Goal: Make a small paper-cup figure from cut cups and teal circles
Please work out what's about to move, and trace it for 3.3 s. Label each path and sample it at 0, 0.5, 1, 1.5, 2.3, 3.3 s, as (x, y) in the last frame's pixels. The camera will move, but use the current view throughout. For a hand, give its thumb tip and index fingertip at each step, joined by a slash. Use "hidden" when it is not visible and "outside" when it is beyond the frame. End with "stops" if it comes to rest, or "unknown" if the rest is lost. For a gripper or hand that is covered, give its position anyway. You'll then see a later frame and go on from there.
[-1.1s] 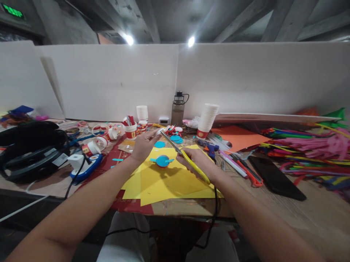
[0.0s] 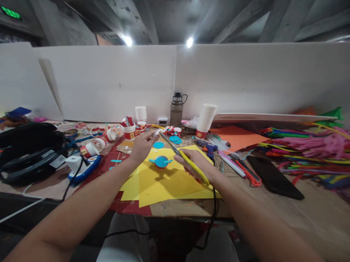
yellow hot glue gun: (186, 159) (186, 159) (186, 160) (187, 160) (197, 149) (195, 149)
right hand: (174, 158)/(182, 163) (173, 158)/(181, 163) (173, 158)/(180, 163) (173, 158)/(181, 163) (182, 147)/(184, 149) (187, 145)/(187, 143)

